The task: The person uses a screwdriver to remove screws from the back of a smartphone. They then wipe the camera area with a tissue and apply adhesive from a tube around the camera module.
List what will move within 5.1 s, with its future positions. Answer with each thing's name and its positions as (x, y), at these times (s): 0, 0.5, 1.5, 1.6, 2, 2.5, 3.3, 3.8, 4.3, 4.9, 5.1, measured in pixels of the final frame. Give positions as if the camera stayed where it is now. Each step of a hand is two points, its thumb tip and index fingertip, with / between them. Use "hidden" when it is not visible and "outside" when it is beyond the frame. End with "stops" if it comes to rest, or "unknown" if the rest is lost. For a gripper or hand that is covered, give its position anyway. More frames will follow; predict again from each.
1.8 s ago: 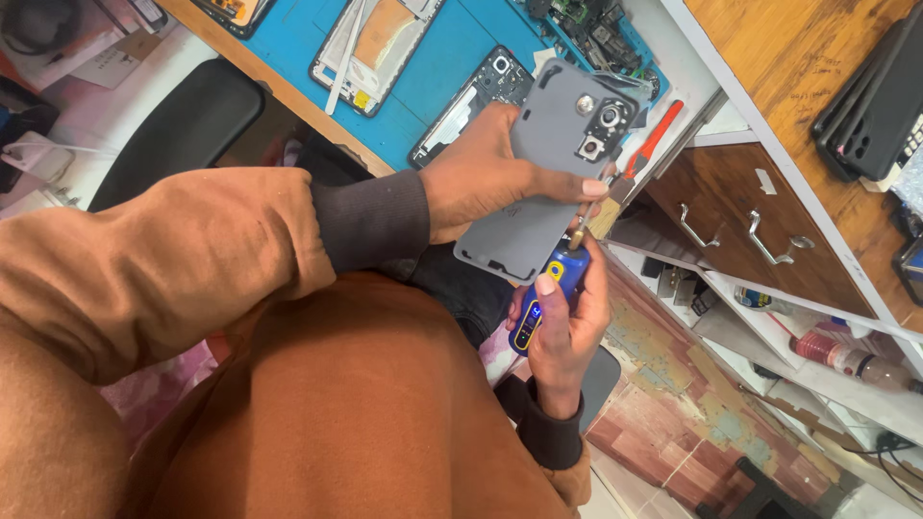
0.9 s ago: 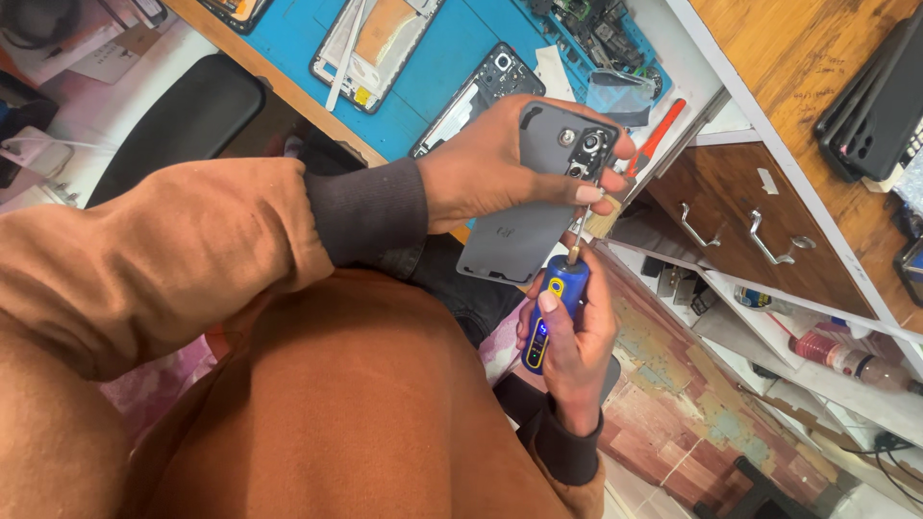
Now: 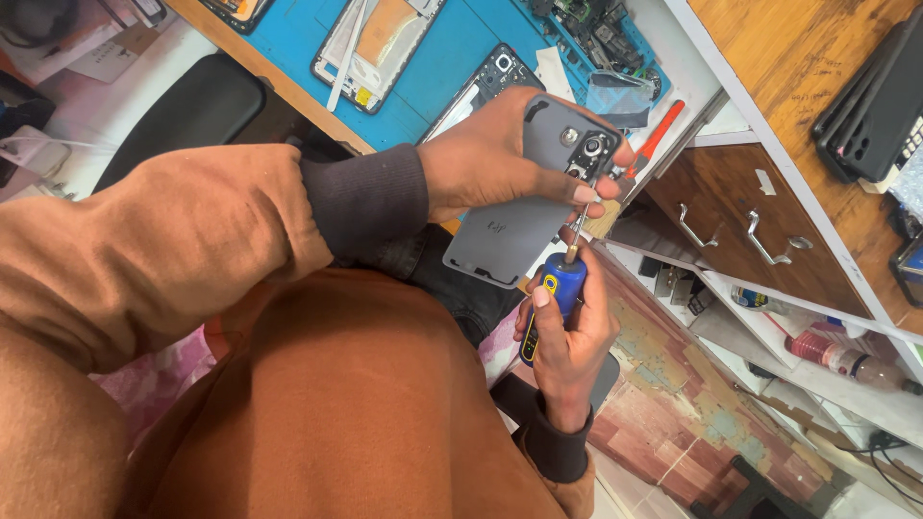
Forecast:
grey phone back cover: (532, 193) (530, 208) (498, 207) (498, 209) (498, 216) (497, 211) (506, 227) (516, 230) (513, 275) (563, 98) (536, 75)
blue electric screwdriver: (552, 306) (553, 297) (576, 300) (576, 300) (570, 311) (577, 336) (585, 327) (605, 328) (625, 288) (613, 270) (568, 310)
left hand: (596, 207)/(620, 167) (593, 214)/(618, 171) (574, 224)/(600, 191) (575, 228)/(599, 194) (566, 230)/(589, 195) (573, 221)/(616, 187) (598, 235)/(626, 224) (623, 230)/(619, 221) (646, 190)/(651, 189) (622, 200)/(670, 151) (585, 87)/(666, 104)
right hand: (538, 285)/(570, 237) (546, 278)/(579, 234) (555, 287)/(590, 242) (556, 286)/(590, 243) (549, 294)/(580, 252) (566, 328)/(584, 269) (565, 315)/(591, 270) (592, 318)/(618, 268) (621, 249)/(645, 226) (612, 225)/(652, 204) (569, 292)/(602, 227)

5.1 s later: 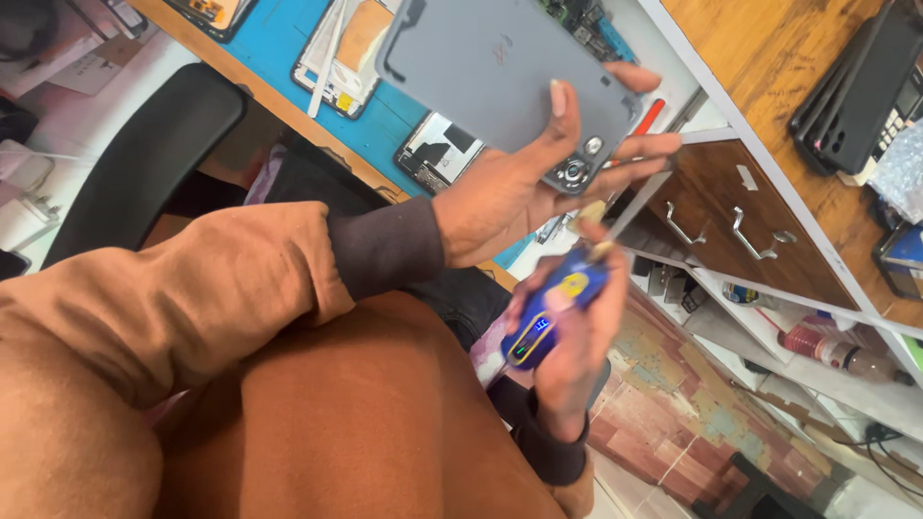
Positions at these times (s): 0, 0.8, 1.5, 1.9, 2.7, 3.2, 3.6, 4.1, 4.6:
blue electric screwdriver: (555, 307) (513, 328) (515, 332) (522, 328) (523, 334) (532, 338) stops
left hand: (557, 85)/(641, 100) (571, 72)/(631, 66) (559, 79)/(620, 68) (560, 80)/(620, 72) (614, 132)/(632, 75) (637, 157)/(646, 77) (635, 156)/(640, 72) (623, 144)/(635, 72) (636, 144)/(649, 70)
right hand: (555, 289)/(587, 224) (505, 305)/(528, 245) (513, 306)/(530, 245) (522, 299)/(545, 239) (525, 309)/(534, 248) (544, 311)/(545, 238) (540, 308)/(540, 237) (535, 305)/(537, 239) (540, 302)/(545, 242)

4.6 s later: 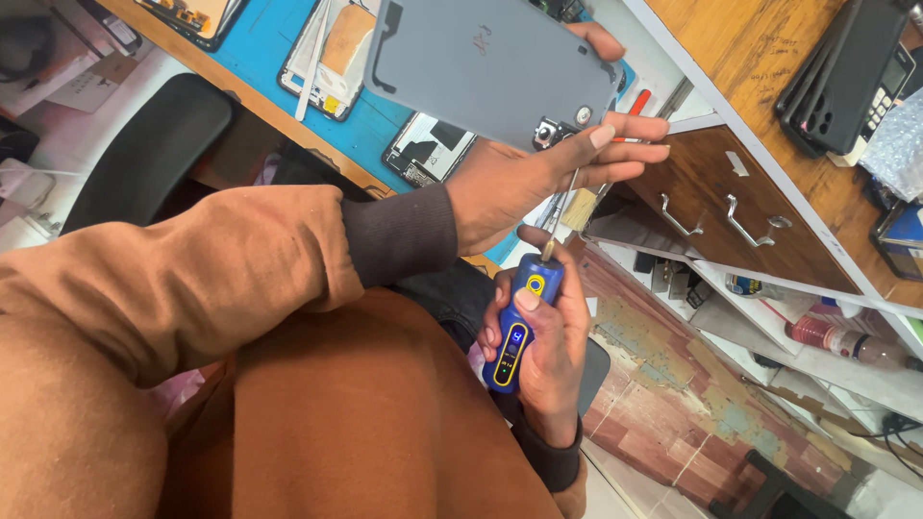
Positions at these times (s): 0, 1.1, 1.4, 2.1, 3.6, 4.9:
grey phone back cover: (496, 61) (519, 51) (532, 53) (517, 39) (516, 43) (478, 48)
blue electric screwdriver: (522, 320) (532, 324) (529, 321) (510, 308) (529, 313) (517, 299)
left hand: (607, 125)/(617, 53) (604, 142)/(633, 82) (591, 150)/(624, 97) (582, 126)/(615, 57) (584, 106)/(610, 51) (552, 106)/(587, 82)
right hand: (525, 291)/(530, 233) (529, 300)/(535, 241) (536, 299)/(536, 239) (508, 282)/(530, 209) (530, 290)/(564, 205) (509, 276)/(533, 207)

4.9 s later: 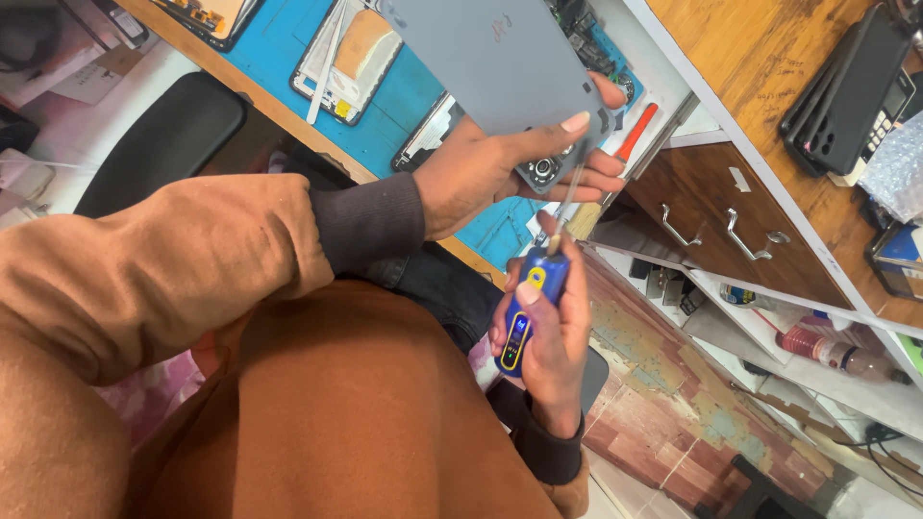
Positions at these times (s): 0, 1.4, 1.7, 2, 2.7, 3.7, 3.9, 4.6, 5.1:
grey phone back cover: (508, 61) (474, 41) (483, 50) (476, 47) (487, 57) (633, 122) (640, 112) (811, 196) (867, 261)
blue electric screwdriver: (531, 308) (503, 321) (506, 321) (514, 324) (518, 327) (546, 319) (555, 325) (620, 371) (735, 374)
left hand: (579, 122)/(613, 98) (552, 81)/(594, 47) (556, 98)/(605, 69) (545, 84)/(597, 48) (558, 98)/(611, 69) (632, 196)/(643, 205) (646, 206)/(655, 208) (835, 278)/(841, 260) (771, 319)/(758, 295)
right hand: (524, 286)/(549, 217) (492, 300)/(502, 234) (497, 297)/(507, 232) (506, 300)/(519, 233) (505, 304)/(517, 236) (600, 259)/(580, 238) (611, 270)/(599, 237) (694, 332)/(666, 321) (792, 346)/(793, 329)

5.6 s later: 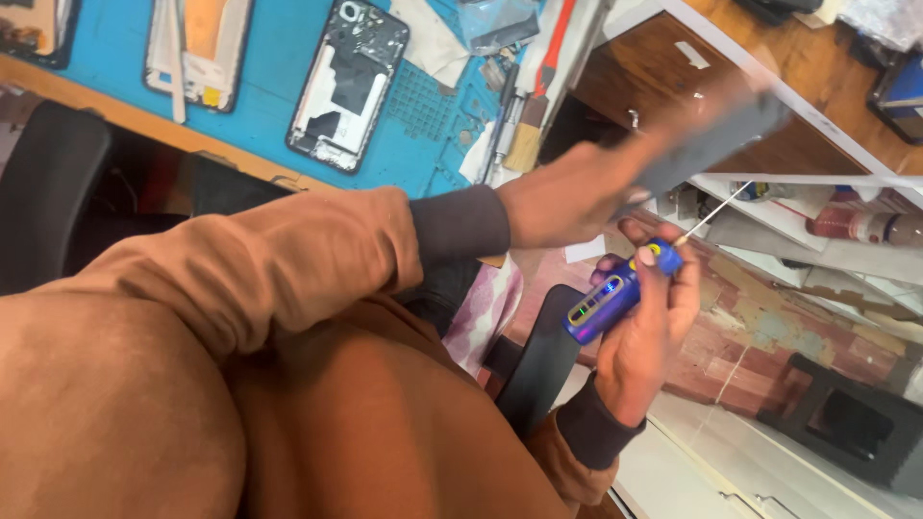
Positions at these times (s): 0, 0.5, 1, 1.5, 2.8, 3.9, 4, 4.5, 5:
grey phone back cover: (704, 147) (635, 67) (601, 50) (594, 37) (584, 43) (490, 25) (478, 21) (436, 0) (429, 2)
blue electric screwdriver: (623, 290) (525, 331) (517, 333) (516, 328) (518, 344) (550, 305) (518, 306) (462, 313) (465, 316)
left hand: (635, 203)/(686, 110) (610, 9)/(694, 47) outside/(650, 53) outside/(649, 24) outside/(652, 38) outside outside outside outside
right hand: (655, 252)/(676, 226) (518, 307)/(537, 229) (501, 310)/(514, 229) (498, 314)/(510, 232) (500, 325)/(508, 238) (535, 294)/(556, 208) (501, 294)/(517, 210) (439, 295)/(448, 217) (442, 298)/(450, 220)

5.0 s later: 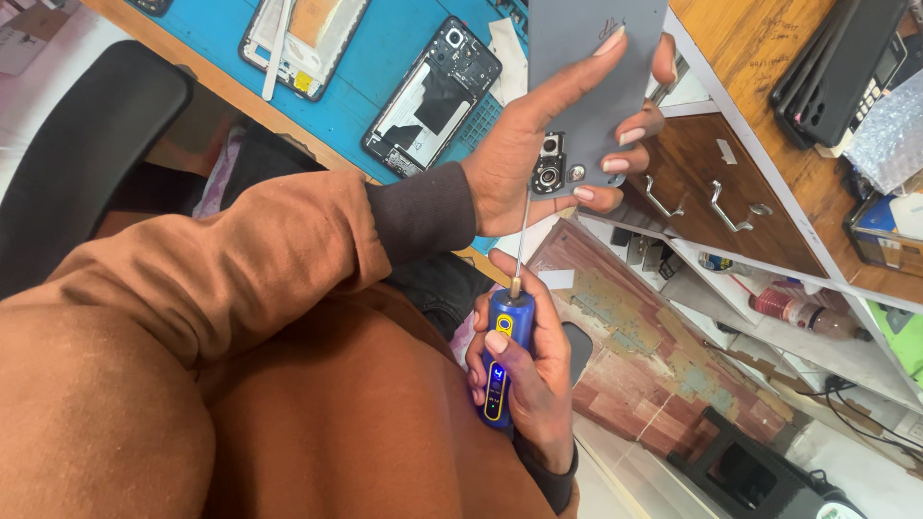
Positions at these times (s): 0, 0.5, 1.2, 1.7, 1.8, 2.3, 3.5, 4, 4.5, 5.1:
grey phone back cover: (593, 84) (596, 85) (578, 137) (566, 160) (562, 153) (601, 149) (521, 205) (558, 222) (573, 254) (610, 199)
blue electric screwdriver: (505, 356) (507, 358) (585, 312) (581, 307) (591, 309) (573, 315) (785, 55) (785, 3) (732, 8) (732, 8)
left hand: (610, 40)/(654, 94) (613, 44)/(657, 101) (591, 164)/(637, 129) (582, 181)/(630, 158) (578, 179)/(617, 150) (612, 195)/(629, 188) (550, 224)/(555, 233) (569, 260)/(551, 263) (535, 282)/(538, 277) (533, 139)/(520, 118)
right hand: (491, 336)/(502, 257) (494, 340)/(503, 265) (566, 295)/(617, 235) (567, 285)/(607, 234) (577, 284)/(619, 235) (584, 283)/(594, 242) (766, 58)/(854, 2) (759, 5)/outside (689, 165)/(647, 135) (603, 263)/(605, 247)

